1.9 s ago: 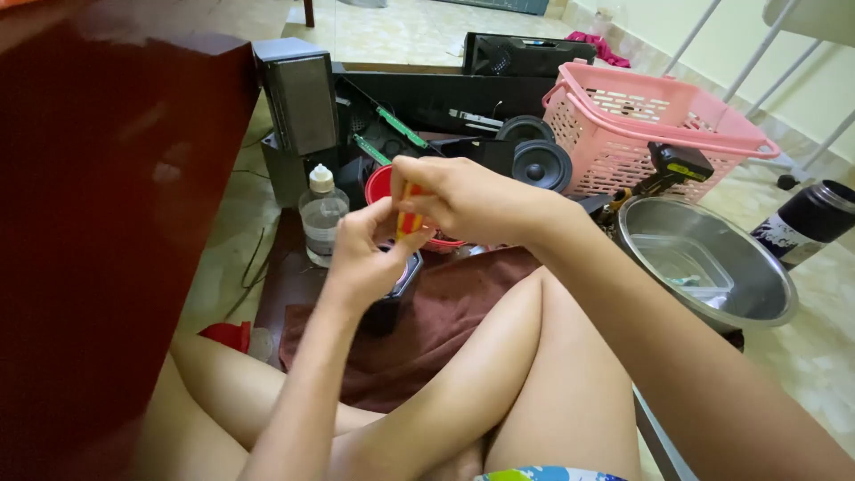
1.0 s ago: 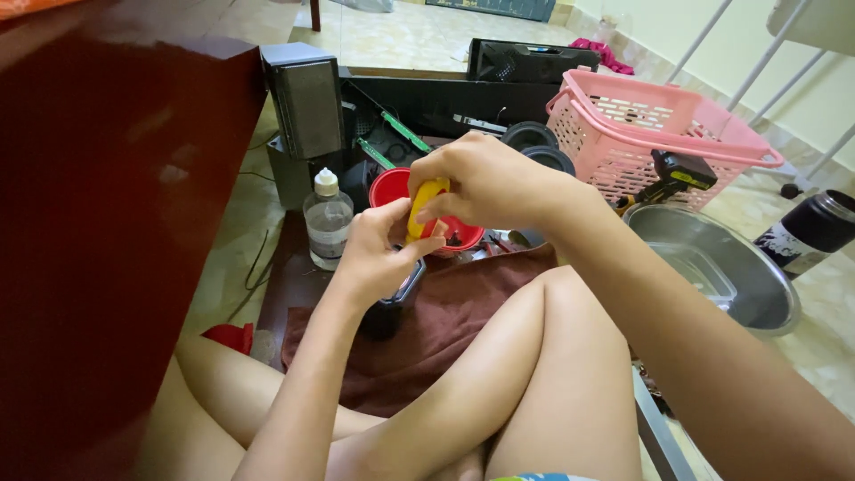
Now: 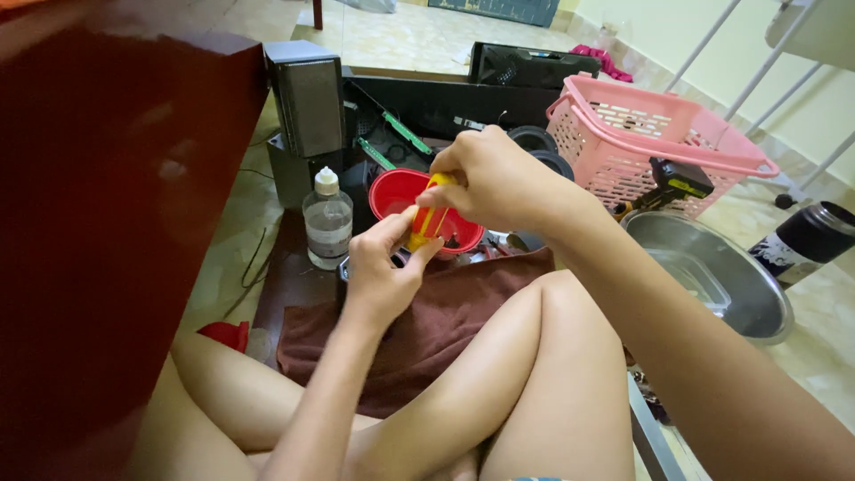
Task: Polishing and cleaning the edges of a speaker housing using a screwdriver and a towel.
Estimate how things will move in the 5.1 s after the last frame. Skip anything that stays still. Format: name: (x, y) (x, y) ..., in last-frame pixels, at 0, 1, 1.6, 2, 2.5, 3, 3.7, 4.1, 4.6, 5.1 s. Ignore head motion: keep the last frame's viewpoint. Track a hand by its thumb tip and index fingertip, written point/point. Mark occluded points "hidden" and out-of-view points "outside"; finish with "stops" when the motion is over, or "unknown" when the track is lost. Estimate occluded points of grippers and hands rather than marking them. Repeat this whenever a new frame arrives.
yellow and red screwdriver: (422, 232) (422, 231) (422, 229) (423, 237) (404, 239) (405, 234) (406, 240) (406, 241) (406, 236) (413, 235)
left hand: (445, 246)/(425, 206) (439, 236)/(413, 214) (443, 253)/(435, 210) (442, 253)/(424, 228) (423, 240)/(396, 224) (420, 258)/(416, 217) (417, 242)/(401, 218) (418, 249)/(409, 226) (428, 259)/(426, 223) (424, 258)/(425, 223)
right hand: (429, 195)/(430, 184) (407, 193)/(440, 183) (445, 207)/(415, 188) (414, 210)/(418, 199) (388, 196)/(423, 183) (403, 204)/(396, 180) (382, 202)/(435, 194) (385, 200)/(418, 194) (405, 225)/(397, 215) (438, 224)/(400, 217)

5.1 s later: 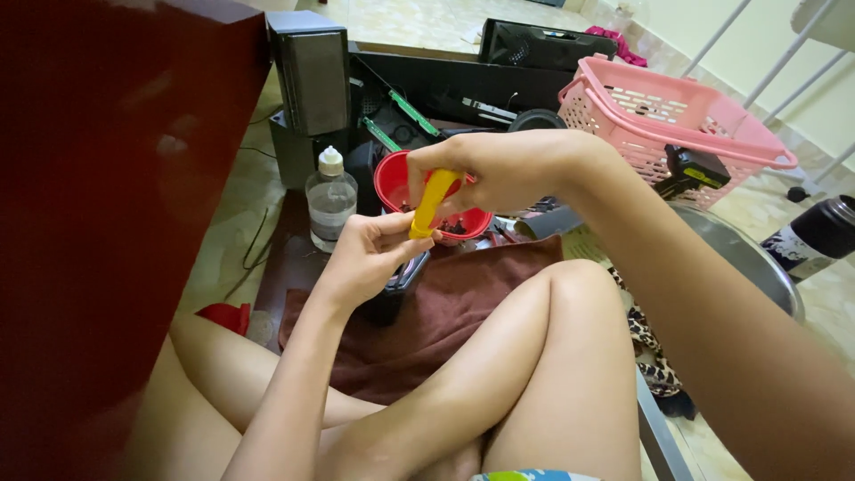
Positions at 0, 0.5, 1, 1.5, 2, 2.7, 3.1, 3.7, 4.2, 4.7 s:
left hand: (433, 246)/(435, 210) (442, 240)/(427, 216) (444, 241)/(421, 214) (447, 234)/(434, 190) (445, 231)/(423, 194) (430, 241)/(431, 205) (438, 236)/(437, 200) (450, 235)/(439, 202) (443, 233)/(442, 201) (436, 245)/(437, 208)
right hand: (452, 211)/(412, 203) (409, 225)/(404, 195) (404, 191)/(427, 173) (417, 198)/(416, 184) (410, 187)/(431, 181) (423, 196)/(430, 173) (428, 200)/(425, 175) (426, 184)/(438, 169) (425, 200)/(422, 175) (421, 200)/(419, 174)

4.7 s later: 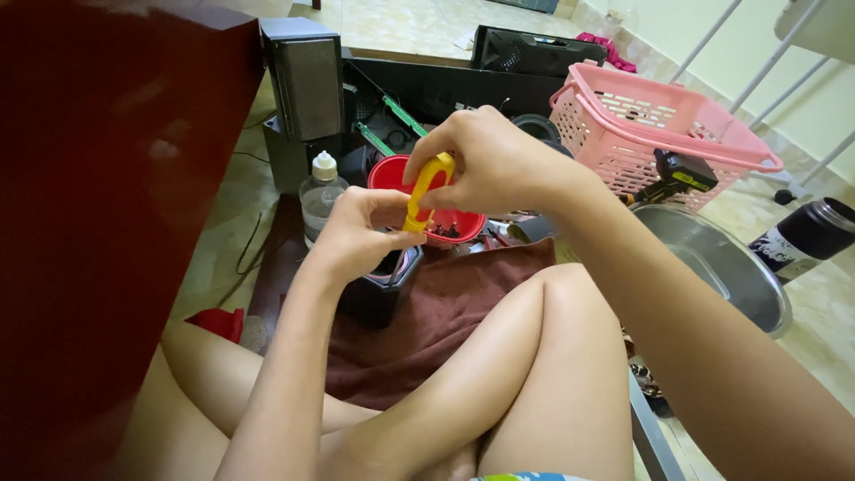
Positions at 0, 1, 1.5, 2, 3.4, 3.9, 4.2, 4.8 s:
yellow and red screwdriver: (417, 216) (422, 222) (422, 235) (445, 245) (524, 242) stops
black octagonal speaker housing: (379, 286) (379, 286) (382, 271) (384, 273) (395, 283) (386, 278) (395, 274) (397, 273)
left hand: (428, 247)/(430, 210) (443, 238)/(428, 206) (405, 317)/(349, 238) (408, 314)/(348, 248) (412, 325)/(364, 254) (413, 314)/(354, 252) (422, 316)/(361, 248) (434, 313)/(363, 250)
right hand: (413, 202)/(410, 176) (405, 188)/(433, 178) (415, 226)/(416, 204) (462, 244)/(449, 220) (562, 255)/(561, 239) stops

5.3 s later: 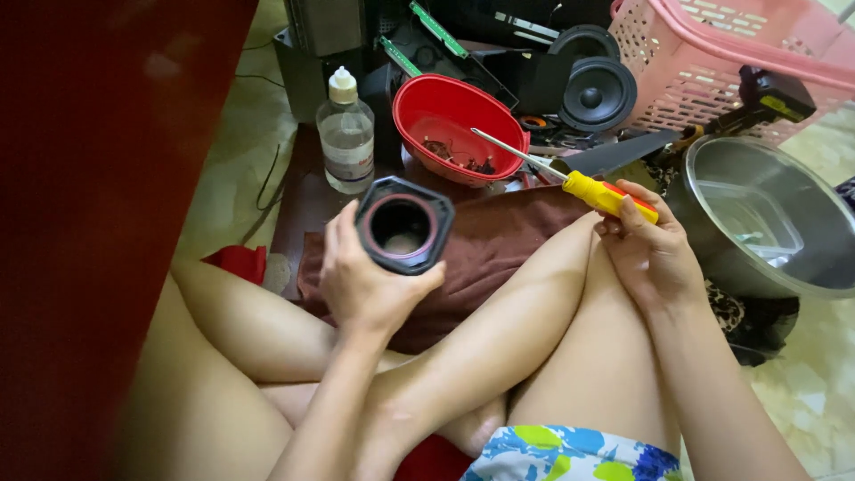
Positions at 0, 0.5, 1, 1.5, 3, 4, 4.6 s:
yellow and red screwdriver: (574, 183) (566, 178) (568, 170) (563, 171) (504, 127) (461, 141) (457, 134)
black octagonal speaker housing: (403, 228) (440, 185) (446, 170) (446, 170) (447, 193) (438, 210) (428, 218)
left hand: (444, 266)/(363, 206) (467, 235)/(393, 178) (358, 216)/(348, 214) (348, 213)/(334, 213) (459, 164)/(453, 160) (444, 163)/(445, 162) (432, 165)/(442, 164)
right hand: (628, 198)/(624, 180) (619, 190)/(616, 175) (618, 181)/(614, 167) (613, 180)/(608, 167) (510, 88)/(519, 80) (462, 87)/(498, 93) (450, 117)/(445, 90)

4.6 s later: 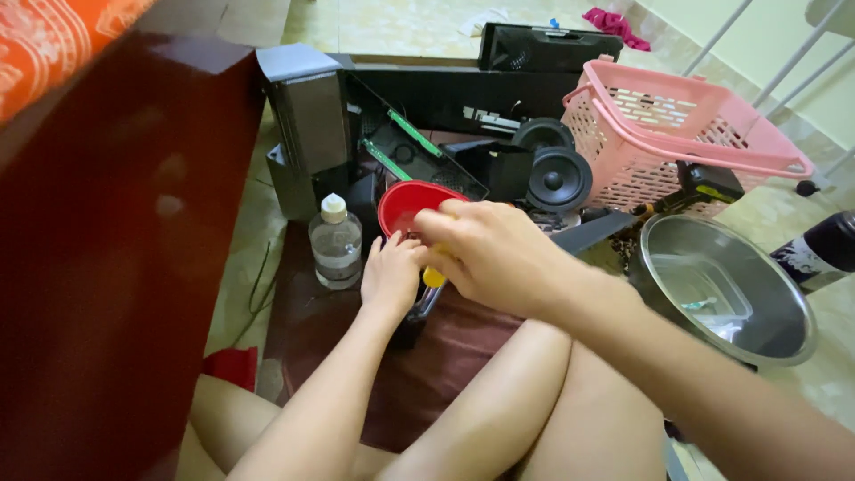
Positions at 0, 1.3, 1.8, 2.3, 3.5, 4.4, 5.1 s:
yellow and red screwdriver: (434, 275) (424, 278) (437, 268) (445, 268) (436, 273) (451, 271) (452, 265)
black octagonal speaker housing: (415, 313) (422, 312) (426, 309) (407, 308) (408, 288) stops
left hand: (418, 259)/(426, 257) (425, 261)/(426, 250) (430, 257)/(428, 251) (414, 269)/(431, 247) (471, 315)/(457, 271) (481, 274)/(476, 239) (484, 246)/(471, 273)
right hand: (427, 261)/(422, 240) (396, 191)/(411, 232) (405, 200)/(434, 221) (421, 224)/(447, 247) (394, 206)/(435, 254) (401, 233)/(454, 254) (406, 182)/(430, 223)

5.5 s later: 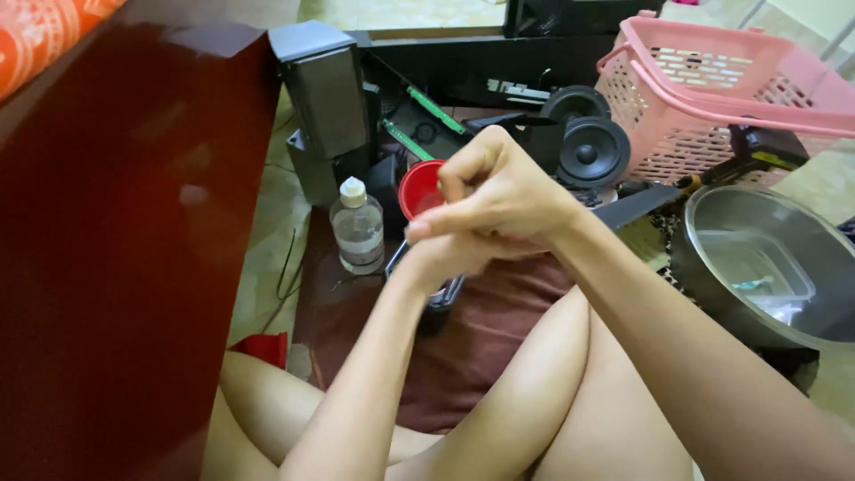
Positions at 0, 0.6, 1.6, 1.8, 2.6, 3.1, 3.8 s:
yellow and red screwdriver: (462, 240) (471, 235) hidden hidden (481, 209) hidden hidden
left hand: (531, 245)/(510, 254) (503, 215)/(493, 229) (514, 203)/(498, 231) (512, 206)/(497, 226) (523, 214)/(514, 199) (504, 210)/(497, 230) (476, 202)/(476, 196)
right hand: (421, 233)/(471, 227) (415, 136)/(444, 175) (437, 133)/(452, 158) (431, 136)/(449, 160) (423, 175)/(483, 189) (429, 135)/(451, 156) (411, 175)/(465, 190)

